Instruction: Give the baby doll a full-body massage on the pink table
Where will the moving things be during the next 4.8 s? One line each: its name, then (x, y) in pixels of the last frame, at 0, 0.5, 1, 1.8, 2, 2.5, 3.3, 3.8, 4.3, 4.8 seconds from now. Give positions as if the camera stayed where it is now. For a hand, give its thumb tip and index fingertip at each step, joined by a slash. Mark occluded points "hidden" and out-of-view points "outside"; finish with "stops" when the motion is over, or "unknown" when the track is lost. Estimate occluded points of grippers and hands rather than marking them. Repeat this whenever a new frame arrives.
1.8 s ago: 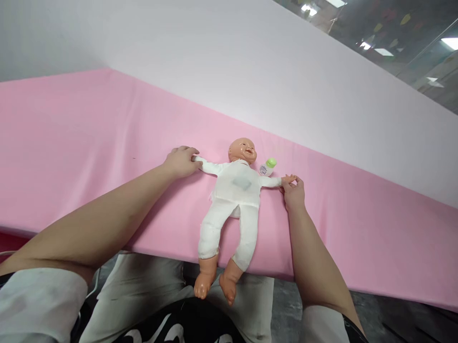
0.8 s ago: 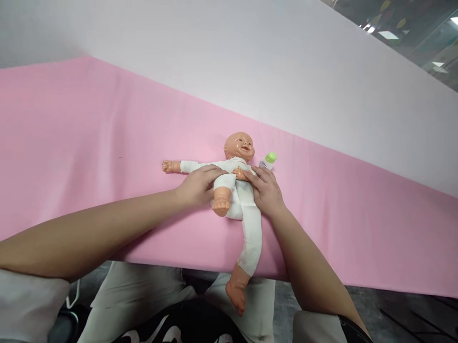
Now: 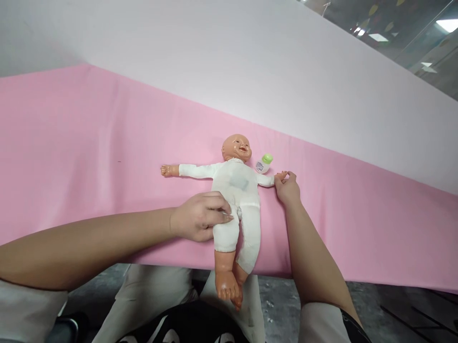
left hand: (225, 226)/(235, 225) (215, 185)/(226, 181) (223, 225)/(236, 222) (216, 184)/(226, 185) (217, 188)/(228, 186) (224, 225)/(233, 226) (215, 186)/(223, 184) (224, 220)/(234, 221) (216, 184)/(221, 185) (220, 193)/(226, 195)
right hand: (276, 176)/(287, 172) (252, 180)/(248, 171) (279, 171)/(285, 166) (252, 183)/(248, 174) (255, 180)/(259, 171) (274, 178)/(282, 174) (256, 178)/(254, 169) (277, 174)/(283, 171) (257, 178)/(254, 169) (269, 174)/(274, 161)

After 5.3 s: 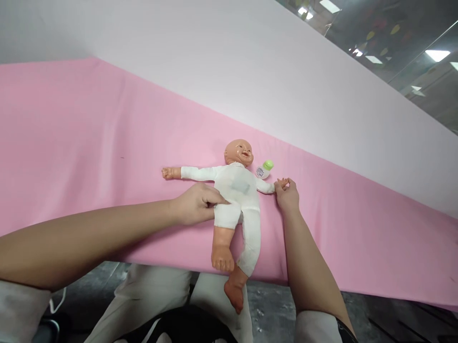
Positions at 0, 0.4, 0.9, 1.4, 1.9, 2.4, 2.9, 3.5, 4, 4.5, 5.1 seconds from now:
baby doll with white cloth body: (237, 191) (235, 192) (237, 192) (236, 191) (236, 192) (238, 191) (229, 188) stops
left hand: (226, 212)/(233, 212) (218, 186)/(221, 190) (225, 217)/(233, 218) (223, 201)/(228, 201) (222, 199)/(226, 201) (219, 232)/(226, 240) (221, 181)/(214, 180) (217, 179)/(209, 156) (215, 180)/(221, 159) (215, 183)/(228, 178) (200, 162)/(198, 145)
right hand: (276, 182)/(285, 178) (255, 186)/(252, 175) (276, 179)/(289, 171) (272, 179)/(282, 173) (260, 182)/(262, 175) unknown

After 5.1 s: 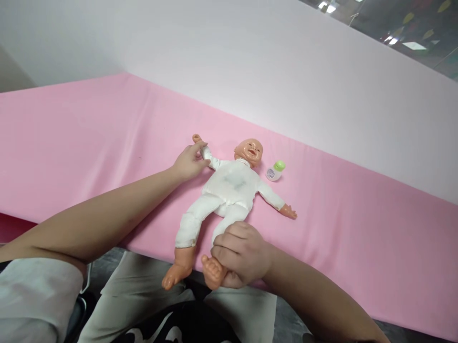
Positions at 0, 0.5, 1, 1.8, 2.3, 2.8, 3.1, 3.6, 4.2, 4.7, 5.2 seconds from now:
left hand: (209, 161)/(208, 144) (227, 190)/(239, 175) unknown
right hand: (216, 266)/(213, 257) (237, 208)/(239, 191) (217, 269)/(215, 255) (235, 213)/(234, 202) (221, 253)/(215, 242) (217, 265)/(205, 258) (241, 217)/(245, 202) (225, 243)/(221, 232) (232, 231)/(228, 215) (234, 224)/(230, 204) (217, 275)/(206, 260)

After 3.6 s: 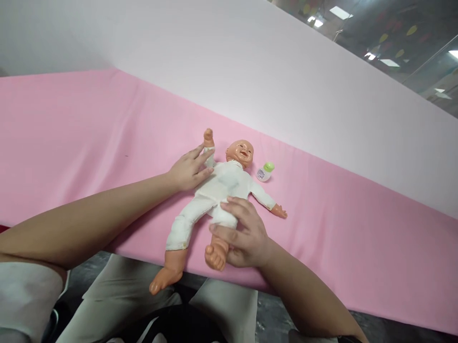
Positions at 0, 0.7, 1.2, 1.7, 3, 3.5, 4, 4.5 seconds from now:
left hand: (213, 170)/(214, 151) (214, 175)/(218, 154) (216, 175)/(219, 156) (206, 157)/(204, 141) (201, 149)/(201, 142) (219, 198)/(232, 175) (220, 189)/(230, 169) (197, 148)/(197, 143)
right hand: (215, 243)/(211, 231) (222, 231)/(218, 214) (224, 223)/(220, 204) (206, 275)/(195, 261) (204, 281)/(196, 270) (234, 223)/(238, 208) (232, 215)/(232, 200) (201, 279)/(200, 266)

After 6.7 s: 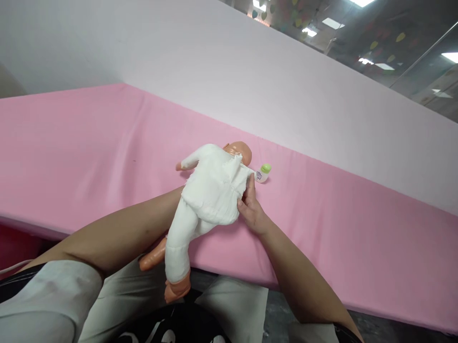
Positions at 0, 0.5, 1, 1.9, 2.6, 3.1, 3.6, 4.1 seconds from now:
baby doll with white cloth body: (217, 187) (217, 187) (229, 184) (236, 189) stops
right hand: (235, 200)/(253, 173) (233, 198)/(242, 174) (241, 192)/(248, 172) (242, 188)/(246, 175) (240, 187)/(242, 175) (236, 193)/(250, 175) (229, 220)/(246, 177) (232, 216)/(246, 178)

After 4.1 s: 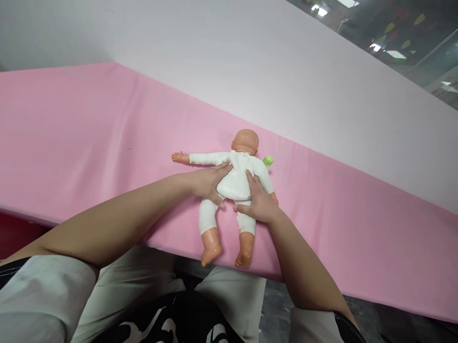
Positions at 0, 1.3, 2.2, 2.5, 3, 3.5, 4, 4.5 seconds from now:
baby doll with white cloth body: (238, 181) (235, 184) (232, 189) stops
left hand: (224, 207)/(234, 165) (234, 198)/(231, 197) (235, 194)/(230, 194) (235, 189)/(235, 187) (234, 187)/(238, 176) (234, 188)/(239, 169) stops
right hand: (233, 209)/(248, 170) (237, 202)/(234, 192) (238, 194)/(235, 192) (243, 189)/(240, 181) (239, 190)/(240, 177) (238, 191)/(242, 171) stops

